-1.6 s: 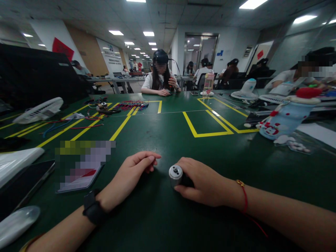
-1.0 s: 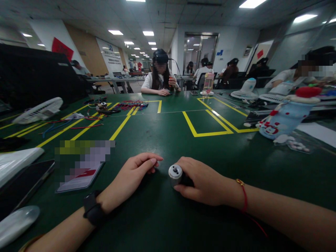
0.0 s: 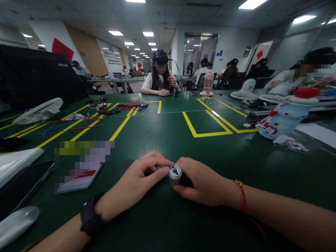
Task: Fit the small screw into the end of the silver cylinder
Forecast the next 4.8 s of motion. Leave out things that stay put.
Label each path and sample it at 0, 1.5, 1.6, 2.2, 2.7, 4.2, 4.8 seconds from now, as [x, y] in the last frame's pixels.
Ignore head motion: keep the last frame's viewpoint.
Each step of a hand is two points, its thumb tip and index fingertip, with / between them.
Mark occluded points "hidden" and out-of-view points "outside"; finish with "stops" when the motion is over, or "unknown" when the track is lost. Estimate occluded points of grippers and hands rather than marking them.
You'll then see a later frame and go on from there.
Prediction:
small metal screw: [175, 169] [175, 169] [175, 169] [175, 169] [175, 169] [167, 171] [175, 169]
left hand: [168, 167]/[175, 167] [162, 173]/[168, 172] [159, 167]/[165, 163] [153, 162]/[161, 157] [154, 164]/[162, 158] [165, 172]/[168, 173] [171, 169]/[179, 169]

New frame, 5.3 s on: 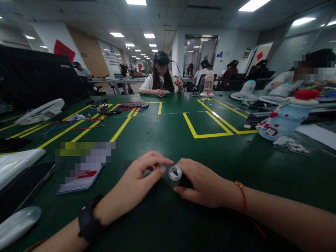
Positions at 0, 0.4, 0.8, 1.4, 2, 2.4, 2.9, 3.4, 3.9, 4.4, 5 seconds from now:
small metal screw: [175, 170] [175, 170] [175, 170] [175, 170] [176, 169] [167, 167] [166, 182] [165, 183] [165, 183] [168, 166] [175, 170]
left hand: [165, 166]/[175, 166] [158, 164]/[165, 163] [158, 165]/[166, 166] [162, 169]/[167, 170] [174, 169]/[180, 171] [164, 168]/[170, 170] [164, 184]/[169, 183] [153, 155]/[158, 157] [161, 186]/[166, 178] [166, 168]/[169, 167] [172, 170]/[177, 171]

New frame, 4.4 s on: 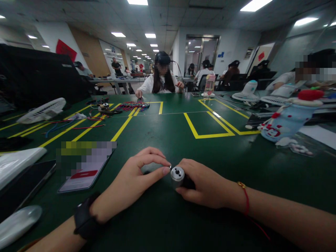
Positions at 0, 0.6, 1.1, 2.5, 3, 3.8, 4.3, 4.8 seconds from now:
small metal screw: [170, 167] [177, 171] [177, 171] [177, 171] [178, 170] [167, 182] stops
left hand: [168, 168]/[171, 168] [173, 170]/[179, 172] [165, 173]/[178, 173] [162, 162]/[160, 163] [178, 168]/[179, 171] [165, 182]/[169, 183] [162, 166]/[160, 173] [161, 160]/[166, 168]

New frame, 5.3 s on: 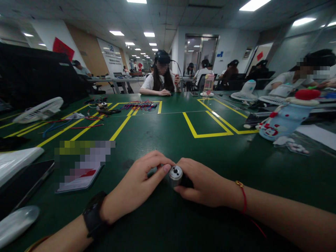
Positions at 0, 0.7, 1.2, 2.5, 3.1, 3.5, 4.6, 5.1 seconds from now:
small metal screw: [171, 167] [169, 165] [176, 170] [176, 170] [176, 169] [172, 166] [166, 182] [166, 182]
left hand: [168, 166]/[176, 169] [165, 166]/[172, 164] [170, 171]/[181, 170] [161, 164]/[165, 162] [174, 168]/[178, 171] [169, 165]/[172, 167] [157, 157]/[159, 163] [157, 160]/[160, 163]

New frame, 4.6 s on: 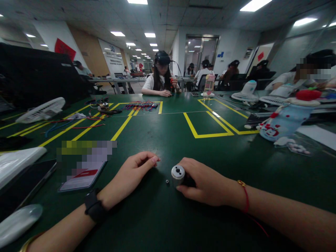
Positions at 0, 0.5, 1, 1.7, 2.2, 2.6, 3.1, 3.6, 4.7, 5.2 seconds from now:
small metal screw: [167, 181] [167, 181] [167, 181] [177, 168] [177, 170] [177, 170] [177, 170] [176, 169] [168, 174] [168, 181]
left hand: [159, 157]/[161, 162] [159, 159]/[161, 162] [168, 184]/[170, 182] [172, 167]/[181, 168] [167, 171]/[178, 170] [162, 161]/[165, 164] [161, 160]/[162, 166] [171, 166]/[178, 168] [166, 172]/[170, 177] [168, 179]/[171, 183]

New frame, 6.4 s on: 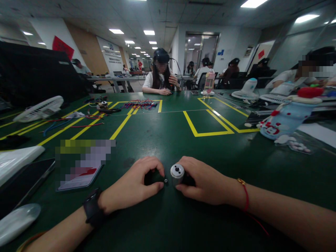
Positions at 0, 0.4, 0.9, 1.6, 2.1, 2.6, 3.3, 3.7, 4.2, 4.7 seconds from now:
small metal screw: [166, 181] [166, 179] [176, 165] [176, 169] [176, 169] [176, 169] [176, 169] [176, 168] [175, 163] [167, 177]
left hand: [162, 184]/[164, 178] [166, 178]/[166, 178] [172, 165]/[176, 166] [168, 167]/[178, 169] [162, 161]/[168, 169] [158, 155]/[160, 167] [165, 165]/[170, 164] [173, 168]/[180, 170] [172, 163]/[176, 165] [165, 174]/[168, 179]

